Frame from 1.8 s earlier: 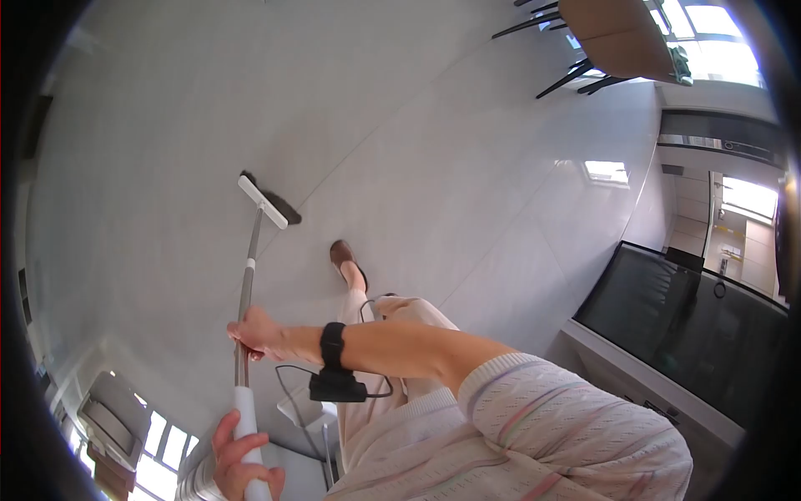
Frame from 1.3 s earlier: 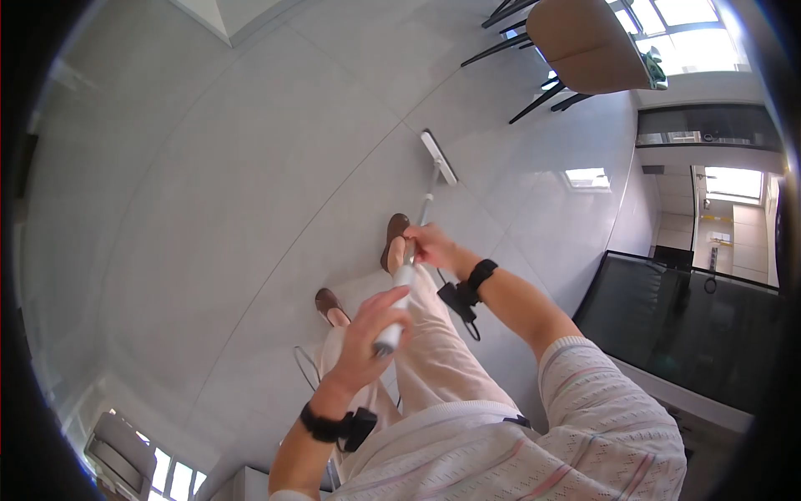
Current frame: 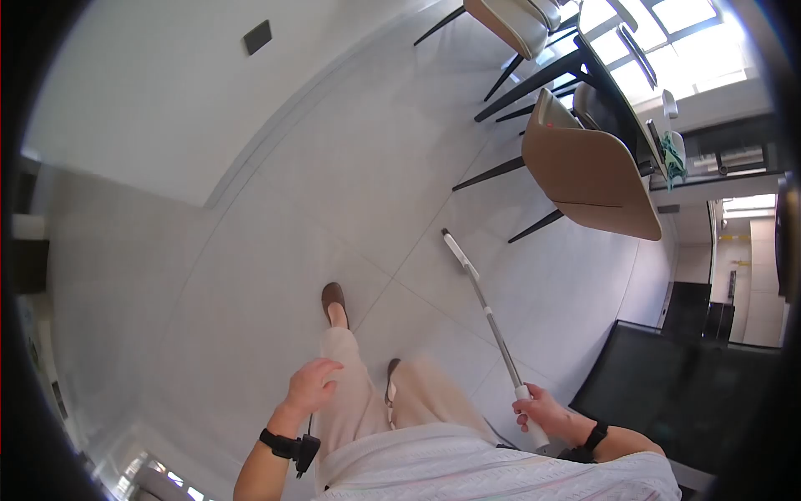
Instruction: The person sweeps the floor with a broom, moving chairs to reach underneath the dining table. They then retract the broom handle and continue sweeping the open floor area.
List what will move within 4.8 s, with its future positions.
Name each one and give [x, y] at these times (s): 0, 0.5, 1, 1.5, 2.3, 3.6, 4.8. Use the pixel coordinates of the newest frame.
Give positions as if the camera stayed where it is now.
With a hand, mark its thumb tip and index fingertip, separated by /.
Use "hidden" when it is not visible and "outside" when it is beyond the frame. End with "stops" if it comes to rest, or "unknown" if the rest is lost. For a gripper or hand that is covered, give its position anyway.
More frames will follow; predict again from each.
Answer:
white long-handled broom: [488, 312] [472, 116] [457, 84] [441, 108] [443, 76] [479, 43] [478, 57]
left hand: [336, 383]/[343, 368] [326, 276]/[331, 265] [344, 223]/[348, 217] [316, 186]/[322, 184] [307, 180]/[313, 180] [387, 67]/[389, 71] [397, 78]/[396, 80]
right hand: [514, 405]/[515, 392] [518, 211]/[515, 200] [470, 150]/[476, 134] [509, 185]/[505, 178] [481, 124]/[482, 130] [499, 73]/[499, 82] [507, 85]/[510, 87]

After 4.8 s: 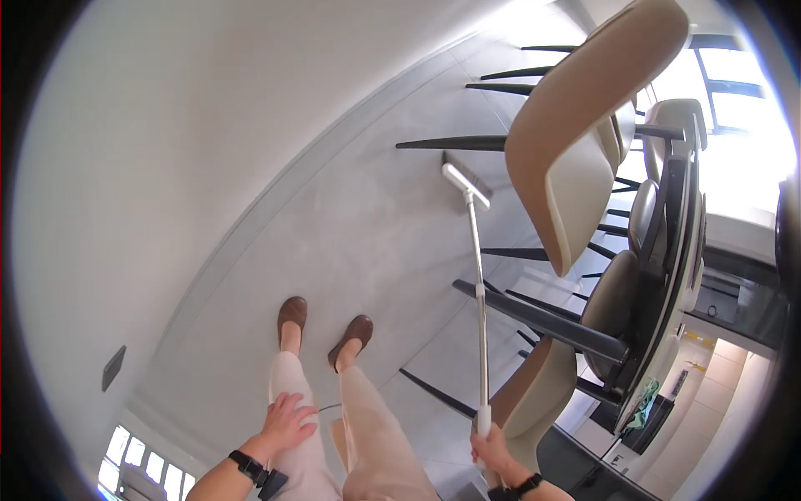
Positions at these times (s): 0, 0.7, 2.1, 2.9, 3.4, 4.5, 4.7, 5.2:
white long-handled broom: [479, 289] [559, 319] outside [593, 4] [576, 7] [571, 10] [557, 15] [512, 57]
left hand: [314, 429]/[314, 413] [531, 497]/[512, 474] [606, 43]/[580, 38] [575, 29]/[568, 27] [551, 37]/[546, 31] [552, 46]/[543, 34] [532, 59]/[523, 43] [466, 221]/[445, 155]
right hand: [473, 436]/[477, 434] outside [674, 273]/[698, 254] stops

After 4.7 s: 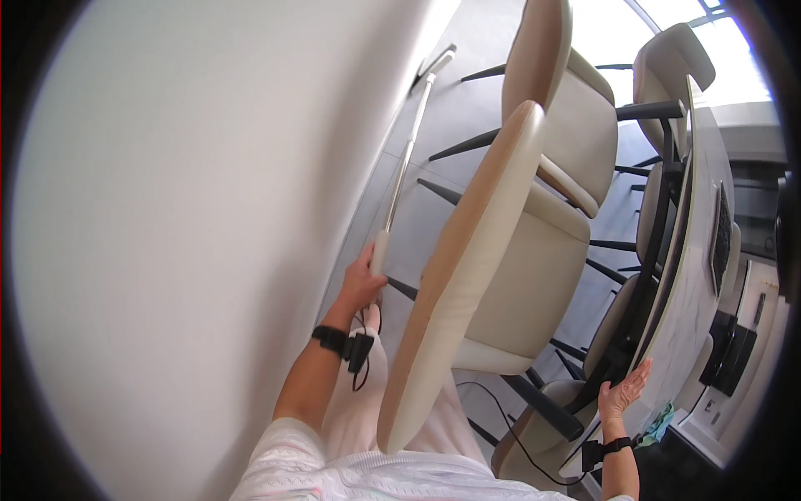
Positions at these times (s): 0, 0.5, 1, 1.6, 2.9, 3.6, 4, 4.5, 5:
white long-handled broom: [411, 143] [351, 321] [335, 325] [352, 299] [323, 410] [338, 471] [359, 472] [370, 452] [346, 470]
left hand: [382, 276]/[377, 245] [341, 439]/[332, 411] [345, 435]/[341, 405] [350, 409]/[348, 380] outside/[324, 483] outside/[372, 498] outside/[350, 493] [357, 495]/[356, 485] [357, 493]/[358, 484]
right hand: [615, 385]/[651, 360] [616, 377]/[650, 357] [615, 379]/[648, 359] [616, 379]/[648, 359] [617, 372]/[648, 356] [398, 499]/[398, 491] outside outside outside/[387, 494]

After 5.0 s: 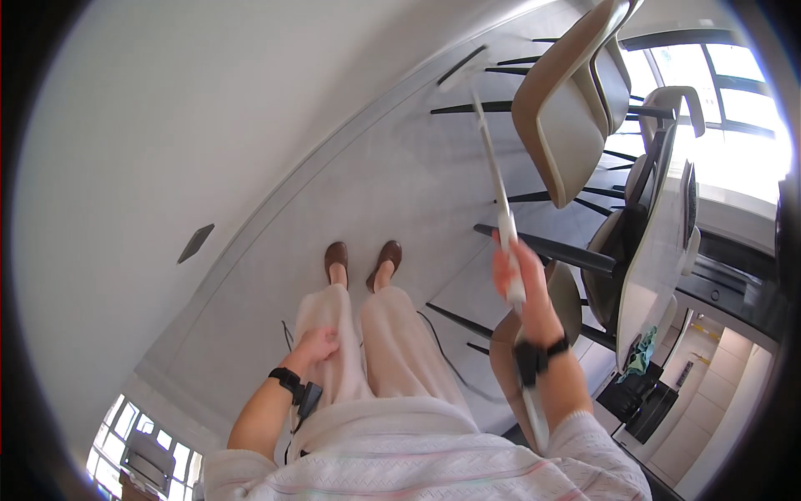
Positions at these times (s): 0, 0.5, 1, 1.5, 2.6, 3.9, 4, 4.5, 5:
white long-handled broom: [487, 138] [438, 170] [444, 162] [415, 256] [454, 294] [320, 341] [322, 319] [272, 389] [336, 408]
left hand: [336, 345]/[337, 334] [336, 348]/[336, 337] [330, 347]/[332, 336] [327, 344]/[330, 334] [347, 373]/[346, 359] [282, 429]/[286, 418] [284, 430]/[287, 419] [307, 444]/[309, 433] [307, 459]/[307, 449]
right hand: [514, 240]/[497, 237] [469, 277]/[448, 280] [463, 280]/[443, 283] [470, 405]/[461, 407] [449, 398]/[461, 370] [368, 430]/[375, 401] [354, 392]/[360, 364] [340, 446]/[330, 426] [381, 460]/[384, 435]

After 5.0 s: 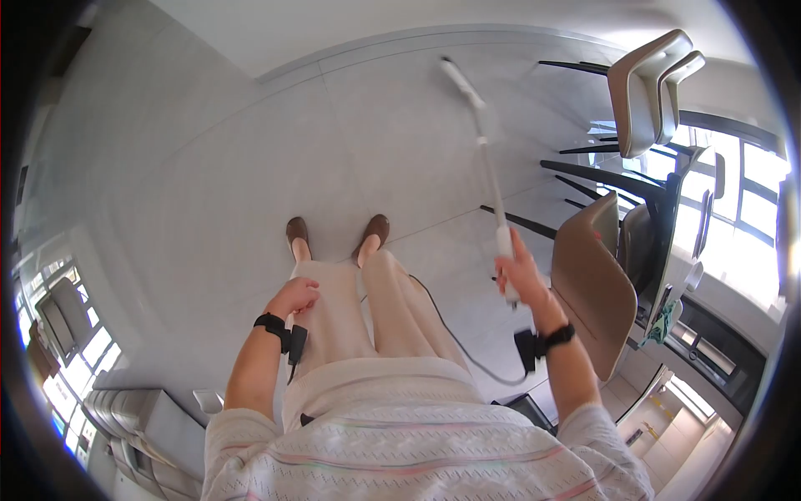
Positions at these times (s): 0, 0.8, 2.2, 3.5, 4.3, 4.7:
white long-handled broom: [484, 147] [282, 173] [388, 217] [378, 295] [417, 367] [293, 365]
left hand: [317, 298]/[320, 288] [262, 317]/[270, 311] [253, 324]/[262, 315] [315, 385]/[316, 376] [282, 386]/[286, 380] [278, 384]/[283, 377]
right hand: [497, 264]/[507, 228] [352, 345]/[372, 291] [375, 334]/[407, 299] [398, 389]/[409, 356] [400, 436]/[416, 414] [328, 458]/[337, 425]

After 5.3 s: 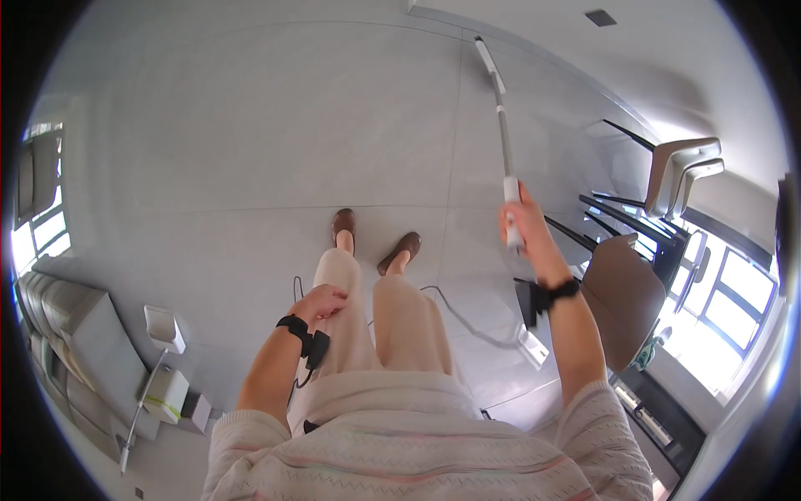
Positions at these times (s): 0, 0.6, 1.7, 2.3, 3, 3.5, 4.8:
white long-handled broom: [502, 113] [366, 150] [317, 90] [282, 75] [283, 27] [143, 28] [205, 270]
left hand: [345, 306]/[348, 299] [361, 303]/[363, 298] [399, 275]/[396, 263] [296, 246]/[301, 236] [254, 251]/[260, 245] [270, 162]/[275, 161] [355, 168]/[358, 167]
right hand: [504, 217]/[512, 184] [485, 298]/[474, 251] [450, 138]/[420, 110] [429, 96]/[395, 71] [429, 7]/outside outside [173, 154]/[173, 165]

